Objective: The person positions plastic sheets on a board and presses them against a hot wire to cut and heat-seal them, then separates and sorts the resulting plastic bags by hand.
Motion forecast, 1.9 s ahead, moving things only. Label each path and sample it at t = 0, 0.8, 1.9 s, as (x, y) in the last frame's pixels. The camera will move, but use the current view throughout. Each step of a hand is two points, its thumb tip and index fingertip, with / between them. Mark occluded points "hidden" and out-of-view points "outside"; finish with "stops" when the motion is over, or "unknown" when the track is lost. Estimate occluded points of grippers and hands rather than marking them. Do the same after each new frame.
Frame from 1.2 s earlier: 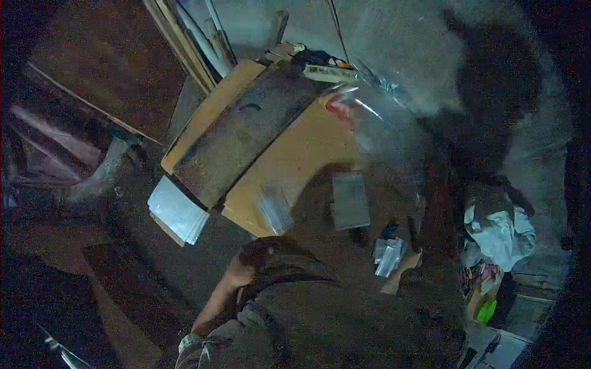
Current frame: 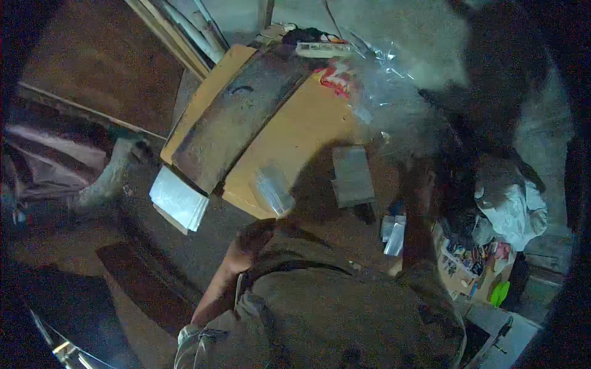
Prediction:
stack of clear plastic bags: (353, 176) (351, 174) (313, 200)
left hand: (276, 254)/(276, 227) (275, 248)/(274, 225) (289, 203)/(294, 195)
right hand: (400, 163)/(413, 155) (356, 188)/(371, 182) (342, 191)/(338, 186)

